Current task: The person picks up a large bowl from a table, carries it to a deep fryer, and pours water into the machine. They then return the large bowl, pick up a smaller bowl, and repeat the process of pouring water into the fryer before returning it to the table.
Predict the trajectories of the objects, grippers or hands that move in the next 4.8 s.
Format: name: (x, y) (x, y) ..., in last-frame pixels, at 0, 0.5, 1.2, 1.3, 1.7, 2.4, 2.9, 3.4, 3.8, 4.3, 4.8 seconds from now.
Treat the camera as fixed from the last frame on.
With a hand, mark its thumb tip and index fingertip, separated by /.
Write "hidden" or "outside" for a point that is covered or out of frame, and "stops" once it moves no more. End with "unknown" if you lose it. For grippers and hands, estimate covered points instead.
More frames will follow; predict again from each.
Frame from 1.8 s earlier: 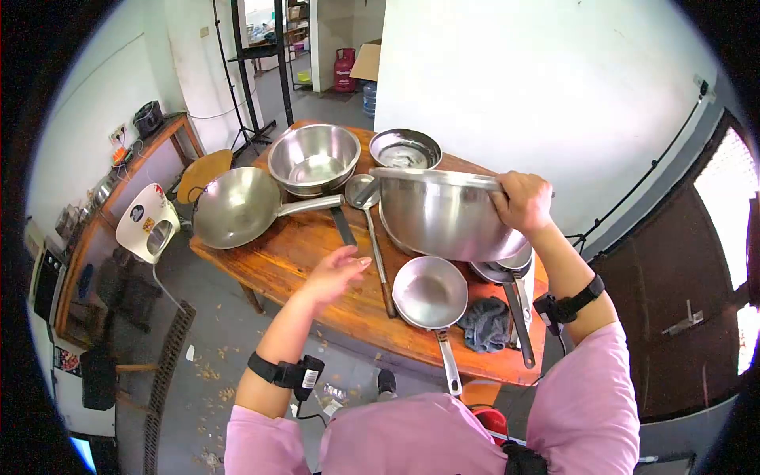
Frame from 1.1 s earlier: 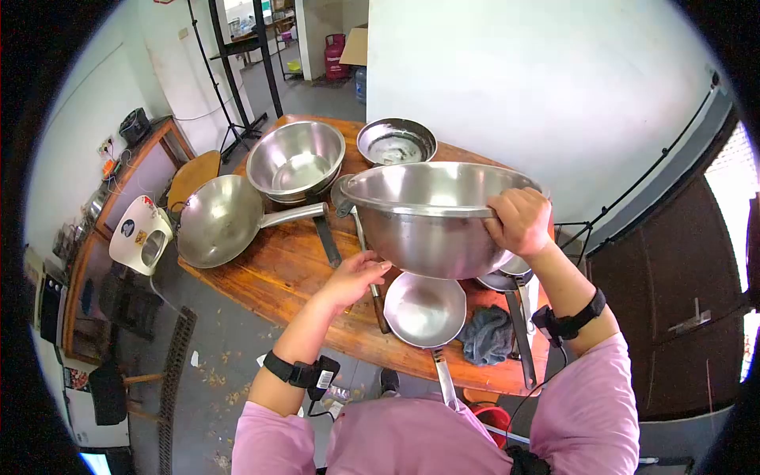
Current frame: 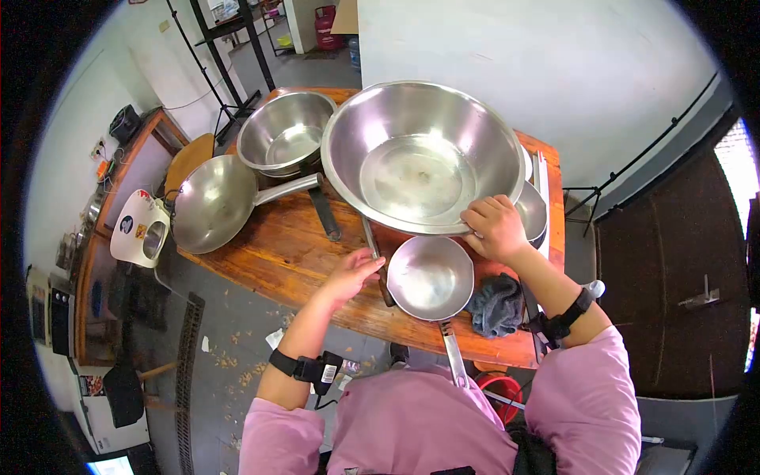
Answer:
large steel basin: (422, 159) (430, 177) stops
left hand: (383, 260)/(373, 252) (330, 329)/(324, 315) (295, 470)/(299, 468) outside outside (261, 470)/(262, 474) (262, 461)/(259, 461) (183, 410)/(185, 414) (176, 416)/(178, 410) (184, 411)/(186, 415) (212, 424)/(209, 420)
right hand: (471, 235)/(470, 219) (474, 263)/(477, 229) (373, 435)/(362, 430) (367, 443)/(354, 436) (354, 419)/(349, 405) (281, 349)/(288, 347) (245, 330)/(251, 328) (142, 312)/(146, 309) (99, 264)/(99, 255) (104, 254)/(103, 243) (95, 264)/(94, 261)

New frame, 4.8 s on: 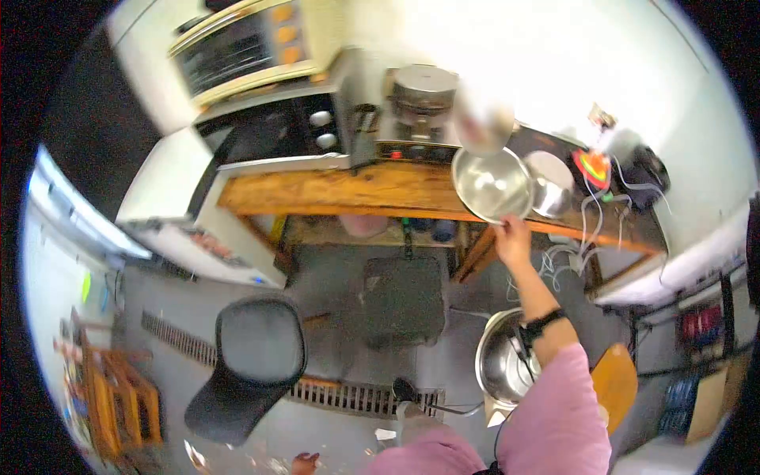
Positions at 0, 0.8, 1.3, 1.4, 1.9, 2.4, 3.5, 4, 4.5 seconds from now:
small steel bowl: (493, 184) outside hidden hidden hidden hidden hidden hidden hidden
left hand: (314, 464)/(314, 452) outside outside unknown
right hand: (498, 224)/(503, 220) outside outside outside unknown

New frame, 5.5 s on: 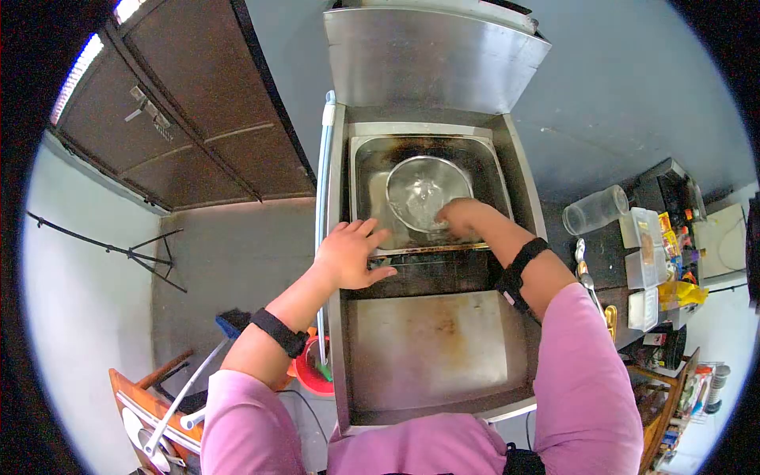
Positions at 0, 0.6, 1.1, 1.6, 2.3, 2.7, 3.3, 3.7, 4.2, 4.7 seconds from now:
small steel bowl: (427, 195) (414, 196) (423, 202) (429, 197) (421, 200) (438, 182) (477, 157) (410, 185) (473, 192) (398, 298)
left hand: (390, 272)/(386, 229) (389, 270)/(383, 223) (404, 265)/(395, 232) (410, 254)/(402, 245) (367, 254)/(364, 250) (366, 269)/(365, 246) (376, 294)/(361, 281) (364, 339)/(346, 316) (373, 384)/(375, 368) outside
right hand: (450, 233)/(442, 227) (436, 176)/(440, 189) (449, 187)/(461, 188) (439, 181)/(440, 187) (421, 219)/(417, 194) (448, 180)/(450, 169) (506, 137)/(503, 140) (424, 194)/(428, 170) (484, 195)/(483, 176) (464, 288)/(448, 251)

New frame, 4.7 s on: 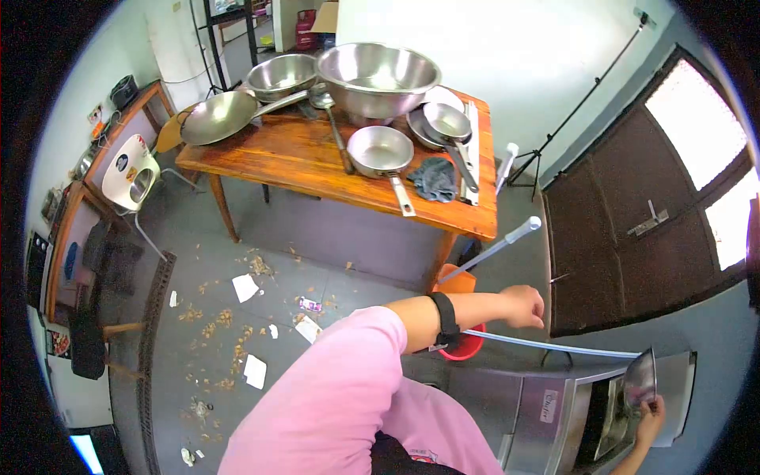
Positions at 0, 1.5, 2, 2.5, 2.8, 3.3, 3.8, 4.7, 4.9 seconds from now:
small steel bowl: (640, 380) (290, 151) (308, 152) stops
left hand: (540, 328)/(535, 319) (259, 227)/(256, 230) (227, 335)/(225, 336) (259, 444)/(257, 440) (254, 433)/(247, 429) (199, 404)/(195, 398) (169, 364)/(167, 360) (101, 193)/(98, 188) (101, 191)/(100, 187)
right hand: (642, 407)/(652, 397) (304, 184)/(298, 179) (276, 220)/(269, 204) (290, 271)/(285, 257) (273, 259)/(272, 248) (270, 267)/(276, 267) (192, 220)/(196, 220) stops

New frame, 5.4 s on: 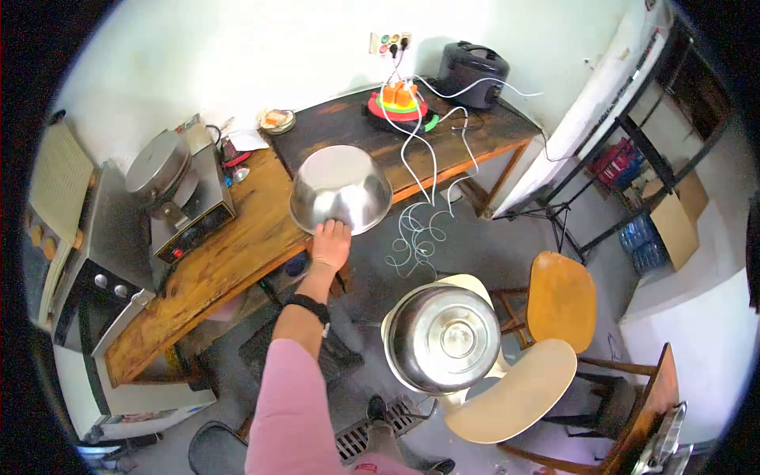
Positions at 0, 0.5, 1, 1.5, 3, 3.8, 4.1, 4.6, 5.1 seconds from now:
medium steel bowl: (341, 190) (695, 318) hidden hidden hidden hidden hidden hidden hidden
left hand: (345, 236)/(344, 235) (572, 176)/(579, 174) unknown
right hand: (536, 461)/(539, 460) (561, 465)/(565, 462) outside outside unknown

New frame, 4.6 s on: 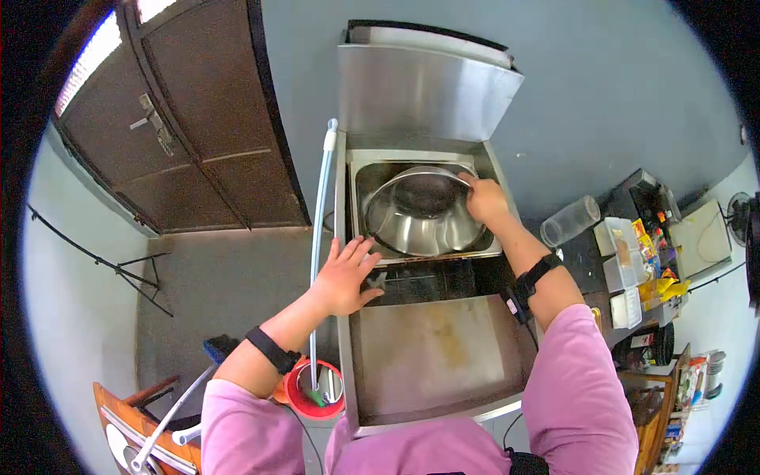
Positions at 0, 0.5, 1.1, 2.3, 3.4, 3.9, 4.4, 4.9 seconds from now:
medium steel bowl: (425, 213) (415, 218) (416, 211) (412, 208) (410, 207) (417, 193) (439, 154) (450, 121)
left hand: (377, 291)/(377, 255) (378, 297)/(378, 254) (376, 198)/(367, 163) (404, 276)/(392, 260) (404, 250)/(381, 231) (393, 218)/(374, 171) (383, 249)/(375, 212) (385, 247)/(380, 206)
right hand: (473, 195)/(462, 175) (464, 201)/(461, 189) (466, 200)/(468, 195) (460, 194)/(462, 175) (458, 202)/(465, 212) (446, 188)/(450, 188) (482, 170)/(485, 171) (511, 153)/(516, 153)

